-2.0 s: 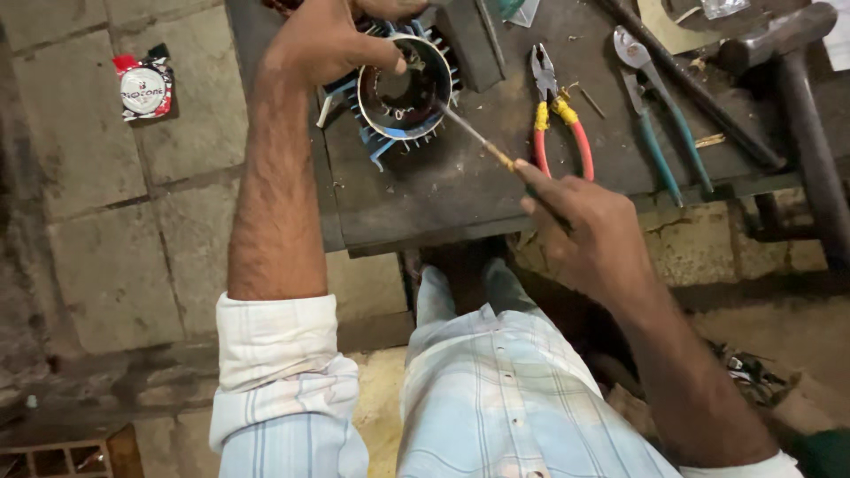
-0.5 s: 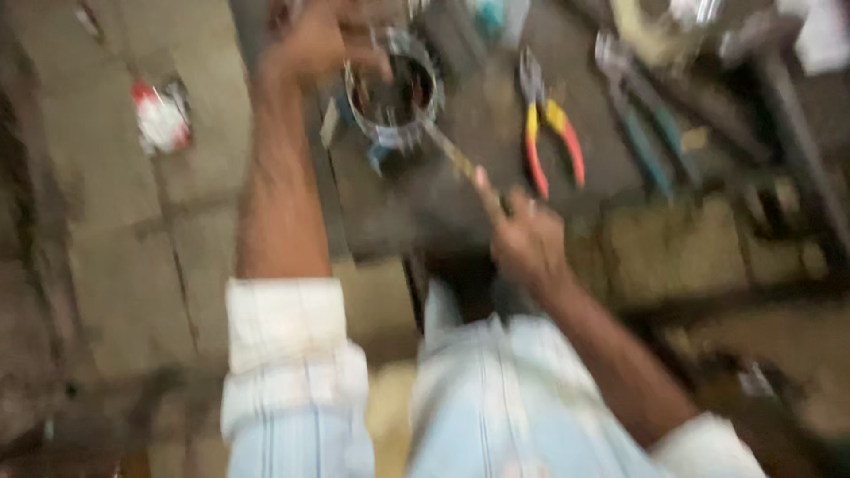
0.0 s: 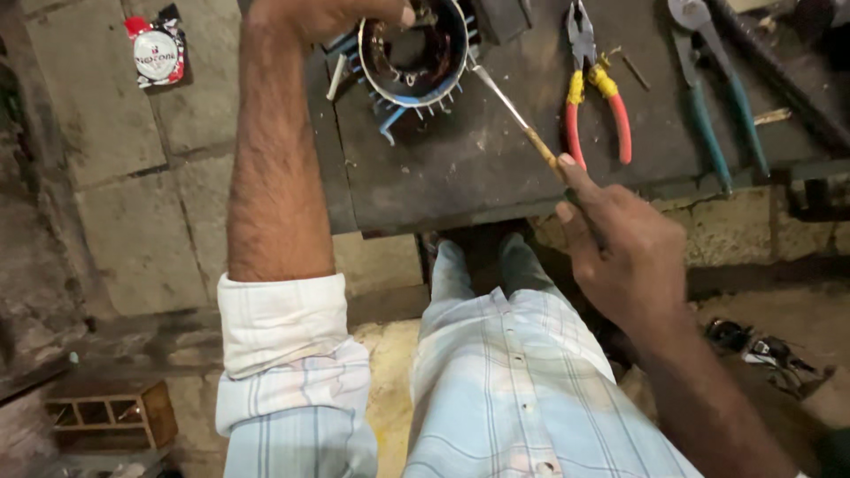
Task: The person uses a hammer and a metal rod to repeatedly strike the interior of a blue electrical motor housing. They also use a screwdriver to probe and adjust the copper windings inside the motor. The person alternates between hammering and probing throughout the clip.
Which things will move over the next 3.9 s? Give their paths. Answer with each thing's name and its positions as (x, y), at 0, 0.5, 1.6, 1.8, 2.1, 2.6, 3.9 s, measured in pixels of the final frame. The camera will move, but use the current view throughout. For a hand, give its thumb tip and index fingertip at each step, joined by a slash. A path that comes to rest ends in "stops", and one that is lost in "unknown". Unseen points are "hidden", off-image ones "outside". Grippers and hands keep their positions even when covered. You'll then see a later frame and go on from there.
blue electric motor housing: (412, 53) (413, 56) (434, 60) (438, 64) (434, 73) (425, 56) (441, 72)
green-handled screwdriver: (545, 153) (498, 136) (499, 164) (493, 167) (485, 168) (505, 174) (510, 176)
left hand: (397, 17)/(386, 17) (407, 14)/(392, 17) (419, 36)/(414, 17) (429, 33)/outside (446, 58)/(439, 22) (417, 28)/(391, 24) (443, 50)/outside
right hand: (562, 212)/(563, 164) (550, 188)/(511, 137) (536, 206)/(506, 167) (504, 221)/(507, 158) (487, 206)/(496, 155) (515, 221)/(517, 172) (520, 234)/(515, 185)

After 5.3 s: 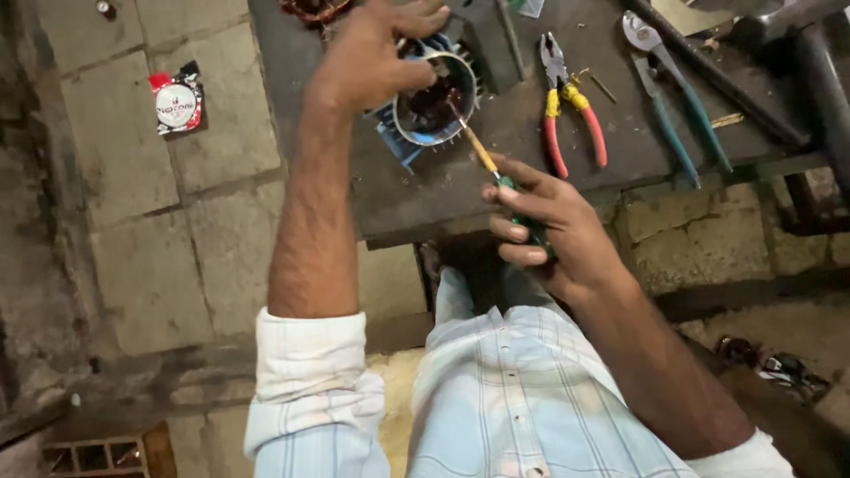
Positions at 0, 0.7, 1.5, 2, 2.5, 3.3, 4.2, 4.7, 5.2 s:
blue electric motor housing: (432, 96) (419, 100) (429, 102) (433, 102) (435, 103) (450, 108) (436, 124) (433, 131) (419, 114)
green-handled screwdriver: (491, 166) (489, 174) (488, 183) (497, 165) (503, 151) (516, 146) (693, 120) (582, 50) (582, 50)
ribbed metal rod: (717, 73) (717, 73) (717, 73) (717, 73) (717, 73) (717, 73) (717, 73) outside (734, 6)
left hand: (429, 78)/(443, 12) (413, 83)/(413, 36) (424, 83)/(434, 18) (426, 88)/(438, 18) (428, 89)/(441, 22) (451, 110)/(470, 49) (447, 188)/(479, 125) (513, 160)/(444, 89) (514, 165)/(427, 66)
right hand: (508, 192)/(489, 162) (512, 223)/(500, 182) (522, 245)/(495, 187) (527, 235)/(504, 171) (539, 205)/(510, 153) (525, 171)/(517, 135) (687, 158)/(706, 120) (701, 113)/(720, 83) (731, 143)/(742, 142)

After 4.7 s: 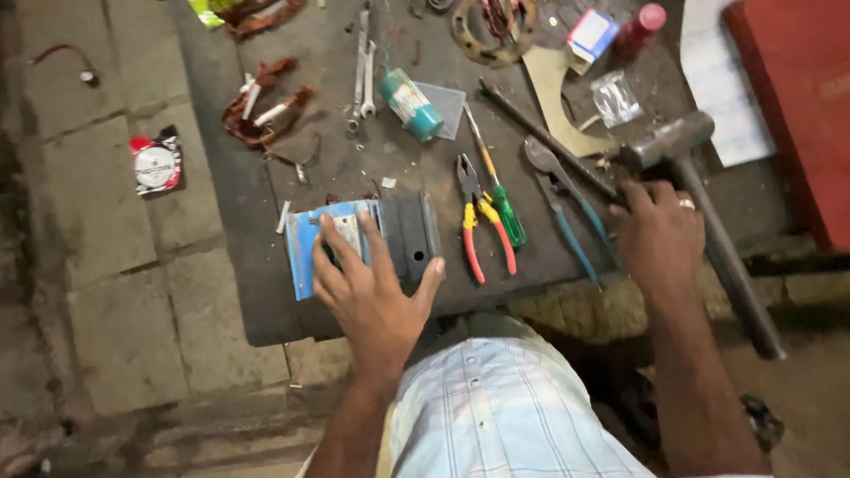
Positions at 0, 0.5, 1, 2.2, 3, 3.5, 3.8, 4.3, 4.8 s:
blue electric motor housing: (361, 247) (343, 240) (346, 260) (361, 251) (415, 258) (414, 259) (387, 251) (354, 255) (344, 254)
ribbed metal rod: (551, 139) (605, 149) (554, 302) hidden hidden hidden (573, 243) (463, 256) (528, 244)
left hand: (439, 266)/(367, 214) (437, 273)/(347, 201) (376, 321)/(352, 244) (409, 266)/(396, 222) (443, 298)/(440, 265) (445, 297)/(441, 259) (434, 291)/(426, 253) (464, 264)/(462, 241) (447, 256)/(443, 237)
right hand: (613, 209)/(626, 183) (640, 237)/(653, 233) (617, 336)/(626, 328) (661, 296)/(664, 278) (707, 285)/(720, 268) (709, 281)/(722, 272) (642, 256)/(670, 245) (502, 263)/(534, 238) (696, 235)/(749, 239)

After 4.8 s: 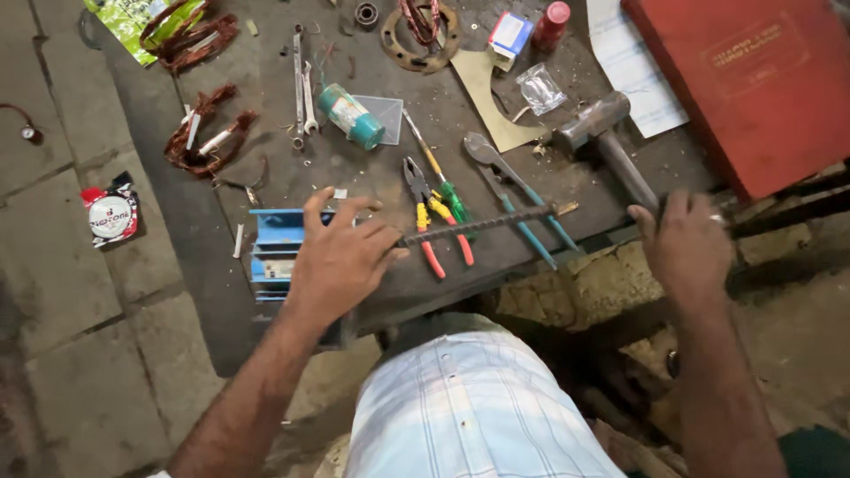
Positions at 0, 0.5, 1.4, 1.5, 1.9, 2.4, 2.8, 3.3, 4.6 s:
blue electric motor housing: (299, 266) (296, 266) (275, 272) (279, 273) (278, 274) (275, 264) (307, 250) (369, 223) (246, 274)
ribbed metal rod: (465, 227) (455, 226) (424, 228) (427, 227) (431, 228) (431, 231) (453, 226) (473, 223) (405, 241)
heavy metal hammer: (627, 173) (641, 232) (591, 304) (699, 304) (751, 310) (686, 219) (730, 225) hidden (551, 292)
left hand: (401, 255)/(394, 237) (393, 255)/(385, 239) (372, 256)/(368, 242) (366, 259)/(365, 249) (372, 261)/(370, 249) (373, 263)/(364, 254) (386, 250)/(377, 248) (438, 241)/(434, 254) (350, 262)/(345, 250)
right hand: (631, 206)/(677, 203) (626, 266)/(626, 268) (583, 366)/(591, 351) (658, 354)/(674, 341) (685, 300)/(707, 286) (647, 265)/(652, 265) (684, 267)/(694, 262) unknown

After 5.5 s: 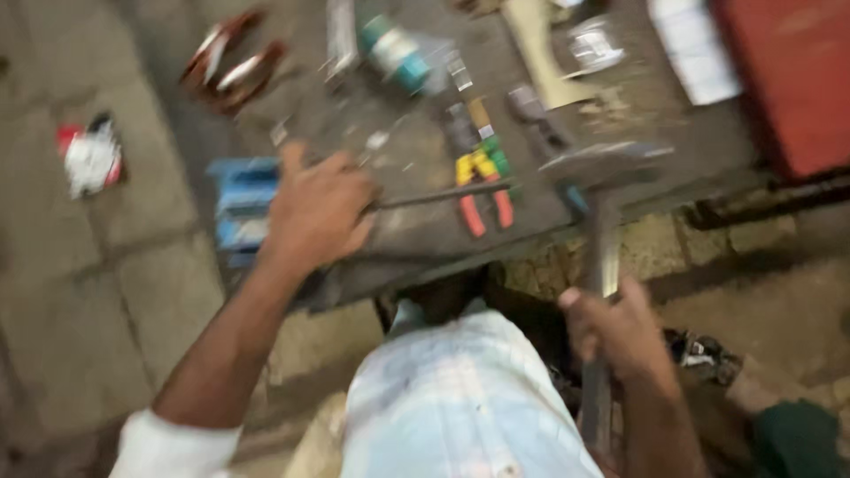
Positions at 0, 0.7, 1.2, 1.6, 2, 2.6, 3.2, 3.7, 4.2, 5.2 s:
blue electric motor housing: (260, 219) (324, 177) (293, 227) (381, 222) (394, 214) (386, 220) (382, 218) (364, 216) (352, 210) (364, 205)
ribbed metal rod: (432, 198) (485, 168) (453, 186) (529, 192) (559, 206) (540, 192) (538, 202) (521, 199) (505, 200) (508, 197)
heavy metal hammer: (602, 252) (602, 148) (586, 141) (682, 147) (685, 173) (736, 229) (801, 313) outside (683, 289) (666, 170)
left hand: (367, 217)/(371, 204) (426, 191)/(418, 135) (341, 241)/(293, 137) (424, 238)/(392, 137) (512, 227)/(514, 187) (493, 217)/(489, 197) (486, 220)/(482, 202) (472, 217)/(469, 201) (460, 225)/(454, 204) (463, 207)/(449, 194)
right hand: (570, 302)/(583, 293) (568, 156)/(580, 138) (540, 171)/(552, 157) (625, 177)/(639, 160) (639, 197)/(649, 181) (699, 249)/(707, 237) (742, 316)/(753, 297) (808, 356)/(837, 352) (651, 332)/(662, 314) (662, 203)/(678, 180)

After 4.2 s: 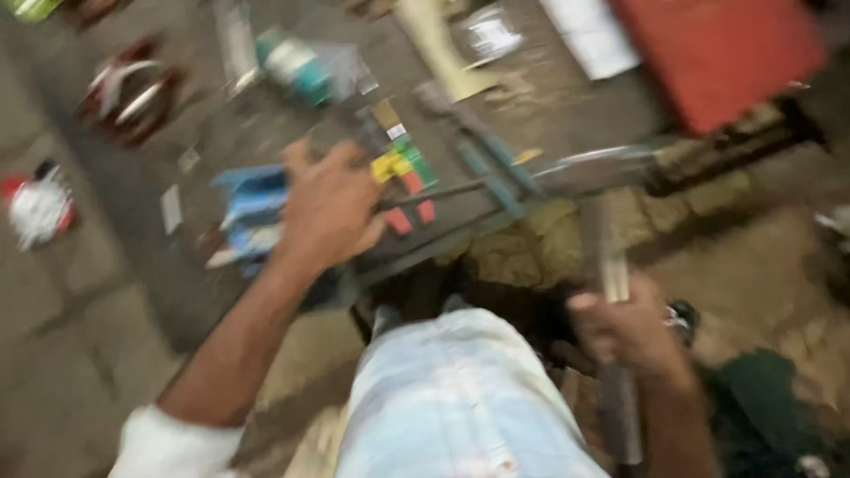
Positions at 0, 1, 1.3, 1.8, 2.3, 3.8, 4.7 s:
blue electric motor housing: (270, 226) (283, 218) (289, 209) (315, 193) (305, 193) (292, 208) (301, 204)
ribbed metal rod: (425, 195) (425, 192) (437, 183) (446, 185) (440, 196) (426, 189) (418, 192)
heavy metal hammer: (608, 259) (578, 148) (577, 160) (581, 152) (593, 154) (644, 203) (608, 165)
left hand: (384, 226)/(376, 206) (384, 208)/(368, 197) (388, 198)/(380, 190) (406, 187)/(402, 186) (398, 211)/(399, 199) (387, 197)/(383, 186) (388, 199)/(385, 195)
right hand: (584, 305)/(594, 286) (582, 178)/(594, 154) (576, 173)/(585, 162) (576, 173)/(582, 172) (584, 172)/(589, 170) (626, 229)/(632, 226) (593, 191)/(620, 168)

